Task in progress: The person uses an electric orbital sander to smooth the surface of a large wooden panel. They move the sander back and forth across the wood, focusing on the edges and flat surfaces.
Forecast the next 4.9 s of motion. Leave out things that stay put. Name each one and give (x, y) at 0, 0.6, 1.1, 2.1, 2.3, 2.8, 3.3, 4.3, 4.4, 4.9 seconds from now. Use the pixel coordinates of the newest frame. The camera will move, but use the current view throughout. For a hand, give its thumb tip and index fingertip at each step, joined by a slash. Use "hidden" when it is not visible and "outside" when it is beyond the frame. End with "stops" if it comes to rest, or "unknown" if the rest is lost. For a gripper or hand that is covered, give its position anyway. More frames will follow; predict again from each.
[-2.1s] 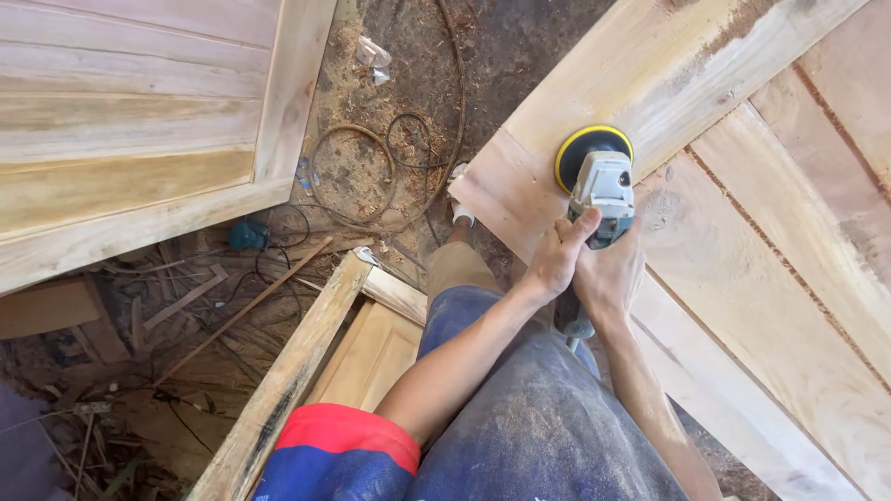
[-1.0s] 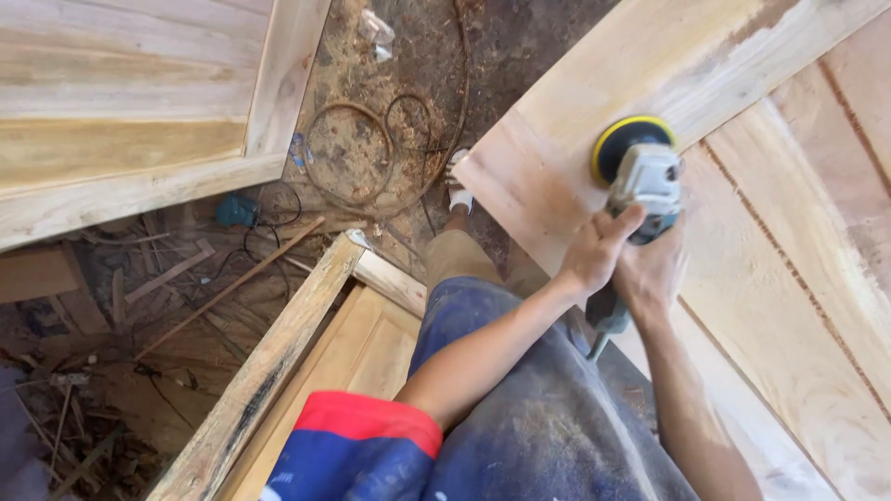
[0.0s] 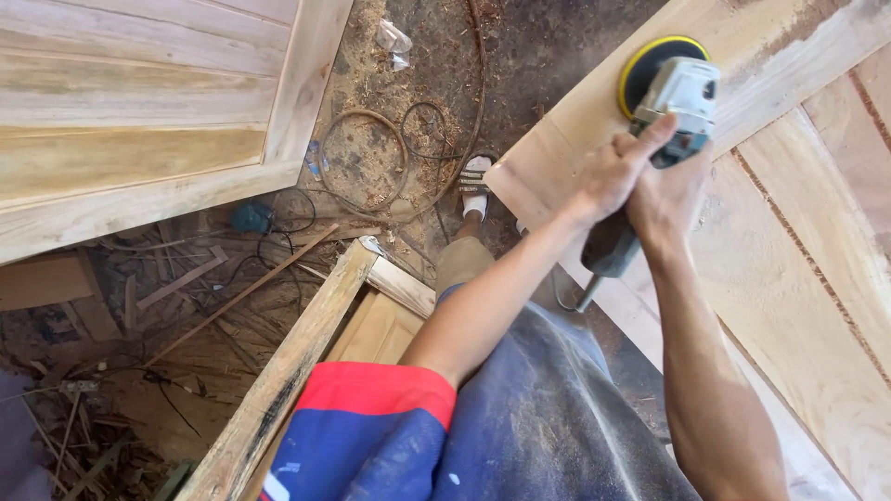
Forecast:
electric sander with yellow-rimmed disc: (665, 149) (711, 108) (597, 171) (645, 203) (712, 162) (746, 169) (788, 173) (734, 187) (704, 211) (873, 98)
left hand: (677, 136)/(662, 177) (710, 73)/(691, 121) (580, 153)/(594, 156) (642, 188)/(625, 205) (731, 139)/(695, 165) (780, 141)/(744, 173) (815, 151)/(786, 194) (773, 172)/(721, 196) (733, 199)/(695, 221) outside/(837, 103)
right hand: (614, 130)/(665, 135) (665, 101)/(701, 90) (564, 159)/(614, 165) (609, 208)/(656, 194) (662, 149)/(700, 150) (696, 154)/(735, 149) (744, 162)/(770, 160) (684, 173)/(732, 180) (663, 203)/(708, 209) (822, 80)/(840, 88)

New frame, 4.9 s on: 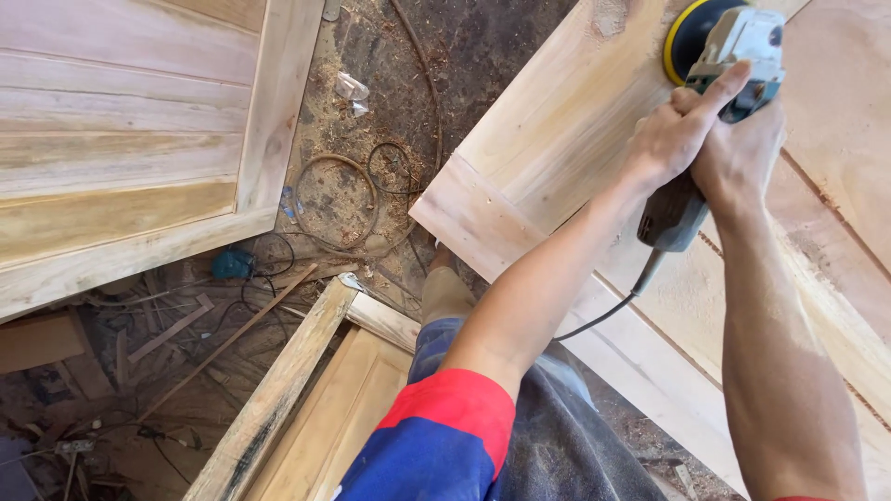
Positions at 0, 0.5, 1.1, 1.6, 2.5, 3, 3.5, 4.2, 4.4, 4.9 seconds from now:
electric sander with yellow-rimmed disc: (724, 104) (716, 132) (737, 89) (732, 90) (729, 66) (729, 57) (731, 54) (709, 120) (779, 44) (647, 198)
left hand: (738, 70)/(708, 110) (733, 100)/(719, 159) (764, 47)/(729, 103) (755, 51)/(702, 104) (742, 20)/(739, 90) (751, 1)/(715, 56) (751, 2)/(740, 89) (743, 84)/(685, 123) (825, 5)/(735, 55) (676, 182)/(631, 198)
right hand: (682, 91)/(701, 97) (675, 118)/(701, 113) (687, 74)/(718, 81) (682, 80)/(706, 81) (679, 48)/(704, 57) (682, 37)/(701, 59) (688, 39)/(712, 41) (664, 94)/(705, 108) outside/(753, 44) (611, 187)/(659, 199)

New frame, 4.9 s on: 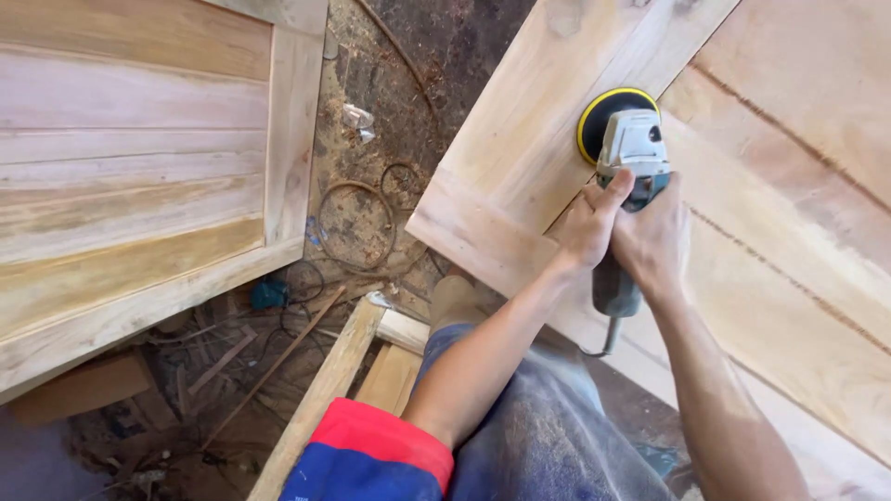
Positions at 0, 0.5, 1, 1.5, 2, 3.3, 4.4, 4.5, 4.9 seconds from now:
electric sander with yellow-rimmed disc: (629, 188) (562, 274) (602, 319) (514, 266) (518, 177) (595, 61) (603, 37) (609, 23) (548, 73)
left hand: (648, 169)/(620, 189) (558, 270)/(550, 280) (599, 319)/(587, 303) (504, 262)/(498, 260) (511, 158)/(514, 171) outside/(581, 66) outside/(589, 43) outside/(605, 35) (536, 38)/(568, 70)
right hand: (589, 182)/(644, 187) (534, 273)/(578, 268) (573, 300)/(605, 307) (486, 267)/(527, 264) (489, 173)/(524, 173) (562, 69)/(607, 63) (553, 15)/(594, 41) (563, 16)/(594, 21) (502, 75)/(565, 74)

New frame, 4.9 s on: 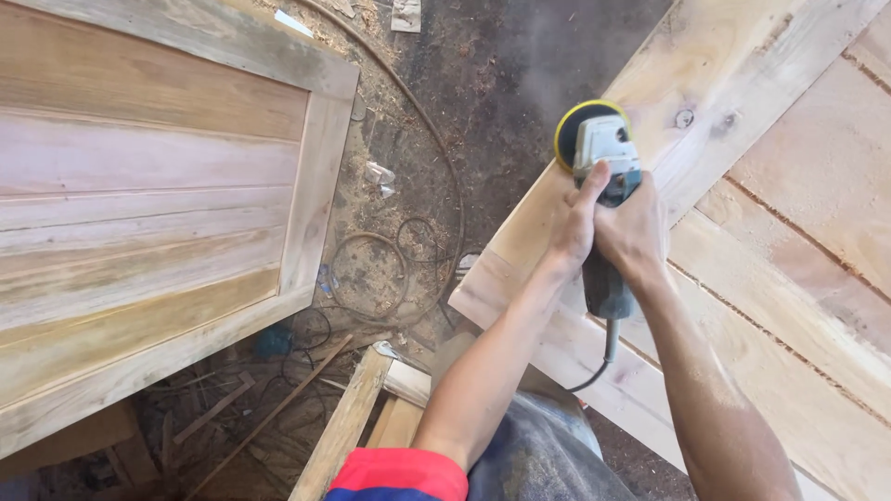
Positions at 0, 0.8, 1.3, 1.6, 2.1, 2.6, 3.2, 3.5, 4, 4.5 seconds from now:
electric sander with yellow-rimmed disc: (607, 188) (670, 132) (569, 273) (495, 316) (602, 416) outside (601, 470) (508, 394) (608, 461) (629, 433)
left hand: (603, 164)/(622, 184) (673, 88)/(692, 131) (581, 251)/(571, 263) (500, 289)/(504, 286) (623, 426)/(597, 402) (532, 360)/(547, 333) (603, 470)/(582, 440) (523, 420)/(494, 387) (636, 482)/(598, 453) (645, 440)/(601, 412)
right hand: (568, 189)/(618, 186) (636, 113)/(650, 115) (540, 272)/(578, 276) (471, 315)/(510, 308) (589, 401)/(599, 401) outside (584, 451)/(604, 453) (489, 378)/(519, 379) (593, 440)/(610, 441) (614, 432)/(632, 424)

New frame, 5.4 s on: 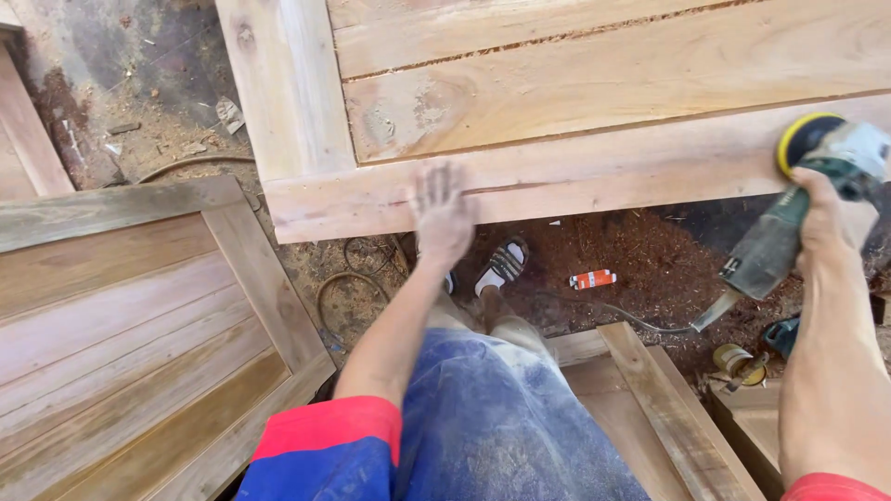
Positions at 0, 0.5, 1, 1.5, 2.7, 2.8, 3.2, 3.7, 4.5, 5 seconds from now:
electric sander with yellow-rimmed disc: (814, 195) (815, 285) (681, 242) (585, 252) (491, 253) (492, 253) (476, 247) (460, 246) (442, 221) (432, 209)
left hand: (478, 196)/(452, 160) (459, 182)/(424, 157) (462, 242)/(434, 207) (492, 294)/(487, 261) (466, 237)/(492, 262) (468, 240)/(491, 265) (454, 232)/(474, 260) (435, 231)/(448, 264) (416, 204)/(439, 237) (408, 190)/(437, 222)
right hand: (797, 171)/(821, 182) (809, 266)/(819, 264) (658, 237)/(682, 228) (555, 251)/(581, 243) (465, 252)/(502, 243) (465, 254)/(503, 247) (449, 248)/(487, 243) (439, 243)/(474, 240) (419, 219)/(454, 215) (409, 210)/(446, 201)

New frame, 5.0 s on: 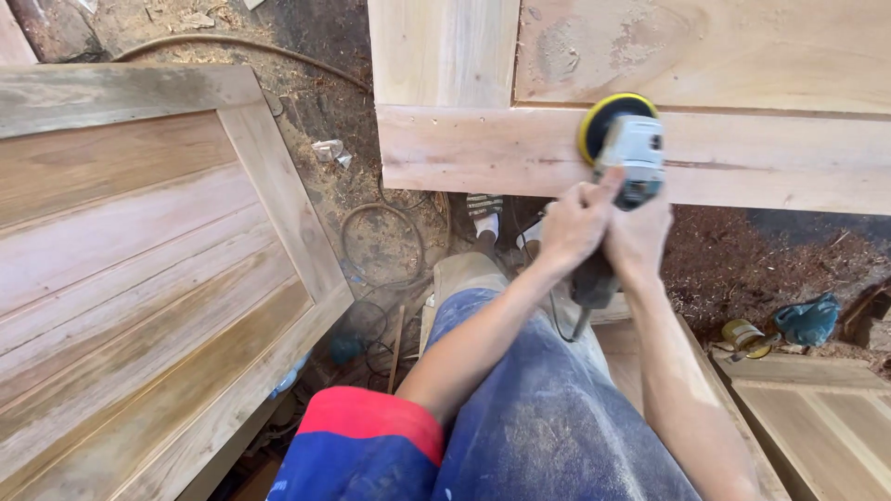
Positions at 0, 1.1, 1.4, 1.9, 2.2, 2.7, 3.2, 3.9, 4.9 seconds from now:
electric sander with yellow-rimmed disc: (622, 189) (543, 176) (489, 197) (568, 189) (630, 193) (737, 202) outside (859, 221) outside
left hand: (629, 170)/(617, 203) (528, 164)/(535, 196) (459, 188)/(490, 208) (557, 168)/(556, 193) (631, 172)/(616, 197) (750, 183)/(711, 210) outside (869, 209)/(829, 228) outside
right hand: (588, 184)/(625, 177) (506, 181)/(547, 168) (462, 210)/(504, 190) (538, 188)/(579, 177) (606, 185)/(635, 186) (708, 193)/(731, 192) (888, 221)/outside (841, 233)/(857, 223) outside

